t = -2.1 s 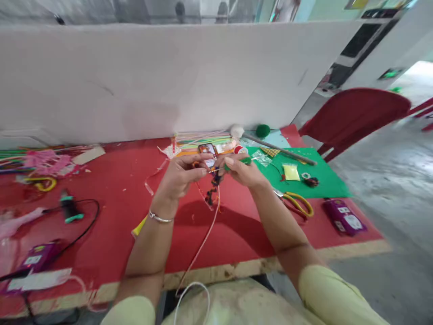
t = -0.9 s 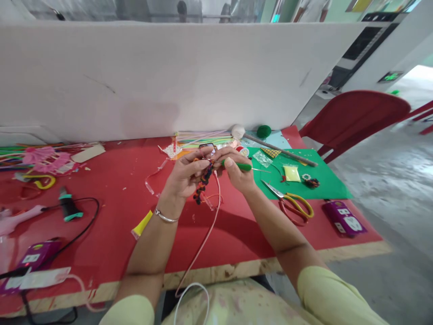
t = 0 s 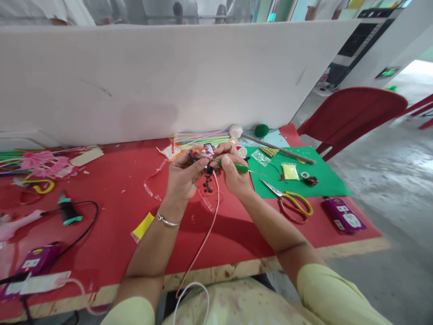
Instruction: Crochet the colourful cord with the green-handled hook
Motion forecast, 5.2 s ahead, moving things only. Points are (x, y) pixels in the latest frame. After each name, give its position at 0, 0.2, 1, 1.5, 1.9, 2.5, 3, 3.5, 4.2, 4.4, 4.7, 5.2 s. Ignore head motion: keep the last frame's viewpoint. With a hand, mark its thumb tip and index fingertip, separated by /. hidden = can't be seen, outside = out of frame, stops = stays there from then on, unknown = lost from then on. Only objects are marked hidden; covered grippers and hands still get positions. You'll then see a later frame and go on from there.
green-handled crochet hook: (238, 168) (236, 172) (238, 170) (244, 170) (238, 163) (234, 176) (240, 166) (242, 168) (236, 175) (244, 174) (251, 171) (232, 167)
colourful crocheted cord: (208, 174) (209, 174) (199, 182) (201, 185) (210, 183) (213, 174) (203, 176) (210, 173) (200, 183) (202, 186) (206, 189) (205, 164)
left hand: (210, 160)/(202, 148) (210, 159)/(203, 150) (202, 168)/(204, 157) (204, 176)/(210, 165) (208, 172)/(210, 158) (211, 164)/(208, 150) (200, 167)/(205, 152) (207, 166)/(205, 151) (202, 167)/(205, 152) (206, 174)/(210, 159) (209, 181)/(217, 169) (206, 158)/(193, 140)
right hand: (222, 159)/(209, 165) (224, 160)/(211, 165) (218, 178)/(210, 169) (223, 175)/(215, 177) (225, 162)/(216, 172) (224, 170)/(213, 168) (224, 167)/(214, 170) (223, 171)/(216, 169) (215, 178)/(211, 173) (222, 178)/(217, 178) (228, 179)/(224, 182) (217, 157)/(206, 166)

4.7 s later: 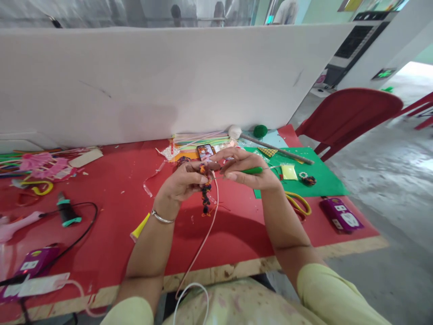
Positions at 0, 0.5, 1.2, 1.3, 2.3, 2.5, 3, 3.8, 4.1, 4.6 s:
green-handled crochet hook: (249, 172) (230, 167) (237, 175) (237, 175) (264, 180) (268, 174) (265, 174) (258, 167) (259, 173) (243, 193)
colourful crocheted cord: (205, 190) (204, 164) (218, 186) (219, 187) (244, 193) (246, 191) (244, 190) (249, 193) (233, 201) (221, 197)
left hand: (208, 181)/(216, 169) (205, 158)/(192, 141) (203, 168)/(207, 151) (209, 170)/(207, 151) (218, 187)/(216, 145) (222, 182)/(215, 137) (229, 181)/(212, 136) (222, 186)/(223, 151) (214, 181)/(210, 146) (214, 182)/(214, 155)
right hand: (227, 179)/(223, 182) (216, 157)/(205, 167) (212, 167)/(216, 184) (213, 169)/(218, 185) (235, 172)/(232, 188) (242, 160)/(234, 178) (245, 156)/(235, 174) (235, 167)/(231, 181) (231, 170)/(223, 182) (219, 193)/(215, 183)

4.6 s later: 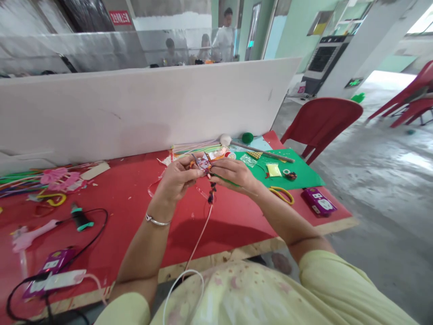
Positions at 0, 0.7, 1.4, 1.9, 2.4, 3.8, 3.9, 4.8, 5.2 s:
green-handled crochet hook: (229, 181) (233, 178) (226, 184) (234, 183) (236, 182) (248, 175) (244, 171) (240, 182) (247, 181)
colourful crocheted cord: (212, 185) (215, 183) (205, 183) (207, 189) (213, 185) (207, 193) (215, 189) (205, 191) (206, 194)
left hand: (206, 173)/(205, 156) (211, 172)/(207, 155) (208, 171)/(204, 156) (207, 177)/(207, 161) (210, 176)/(207, 159) (209, 179)/(212, 166) (213, 178)/(213, 163) (206, 178)/(209, 165) (208, 182)/(212, 170)
right hand: (211, 183)/(208, 176) (219, 171)/(216, 180) (215, 184)/(210, 178) (218, 185)/(212, 176) (221, 185)/(215, 176) (228, 176)/(223, 185) (227, 172)/(221, 184) (223, 187)/(217, 180) (229, 186)/(222, 184)

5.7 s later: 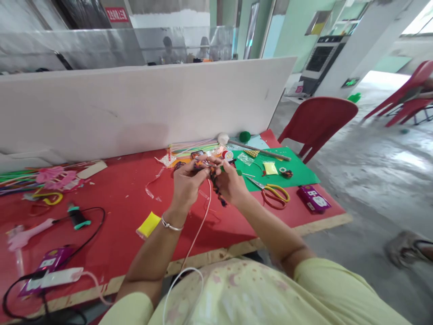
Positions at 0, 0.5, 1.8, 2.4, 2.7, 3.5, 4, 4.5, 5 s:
green-handled crochet hook: (233, 170) (226, 164) (236, 180) (231, 176) (226, 187) (228, 181) (237, 170) (240, 175) (242, 175)
colourful crocheted cord: (214, 183) (212, 184) (213, 190) (212, 188) (210, 180) (205, 189) (207, 187) (204, 186) (207, 188)
left hand: (210, 169)/(209, 158) (208, 177)/(210, 167) (210, 179)/(210, 173) (210, 173)/(208, 161) (210, 172)/(207, 164) (207, 169)/(202, 164) (204, 172)/(204, 164) (203, 176)/(206, 168) (211, 174)/(210, 165)
right hand: (224, 159)/(212, 169) (218, 158)/(212, 169) (218, 180)/(212, 181) (220, 166)/(213, 174) (219, 177)/(211, 178) (216, 173)/(209, 177) (222, 166)/(213, 174) (222, 174)/(215, 181) (224, 173)/(216, 181)

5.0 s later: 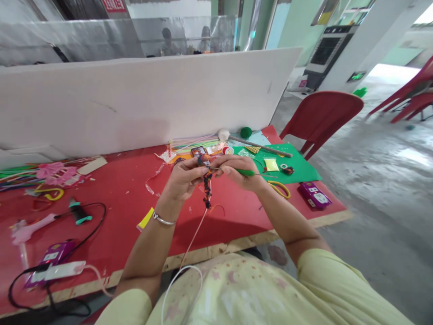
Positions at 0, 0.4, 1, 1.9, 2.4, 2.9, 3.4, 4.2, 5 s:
green-handled crochet hook: (242, 172) (240, 178) (241, 166) (224, 178) (227, 178) (230, 177) (234, 176) (244, 178) (231, 175)
colourful crocheted cord: (206, 185) (204, 185) (210, 185) (201, 177) (200, 187) (202, 188) (204, 184) (203, 187) (208, 175)
left hand: (210, 170)/(209, 162) (208, 173)/(209, 163) (210, 175)/(212, 165) (203, 164)/(196, 154) (198, 165)/(198, 161) (203, 170)/(204, 156) (203, 170)/(203, 158) (206, 171)/(208, 158) (210, 165)/(200, 152)
right hand: (223, 169)/(216, 178) (222, 178)/(210, 177) (224, 165)/(218, 178) (212, 168)/(203, 174) (217, 170)/(206, 178) (220, 171)/(208, 177) (221, 176)/(211, 173) (227, 183)/(219, 179) (220, 163)/(211, 169)

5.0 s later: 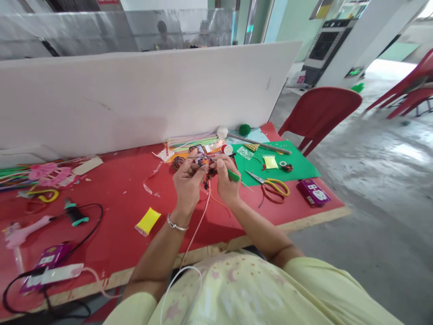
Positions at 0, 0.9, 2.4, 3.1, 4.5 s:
green-handled crochet hook: (230, 174) (232, 158) (222, 185) (229, 184) (222, 170)
colourful crocheted cord: (207, 174) (213, 181) (203, 169) (209, 179) (212, 191)
left hand: (208, 164)/(198, 151) (204, 170)/(202, 160) (203, 166)/(197, 150) (201, 169)/(192, 155) (209, 176)/(211, 165)
right hand: (219, 162)/(209, 168) (218, 161)/(213, 168) (209, 179)/(207, 175) (210, 185)/(208, 177) (221, 164)/(215, 175)

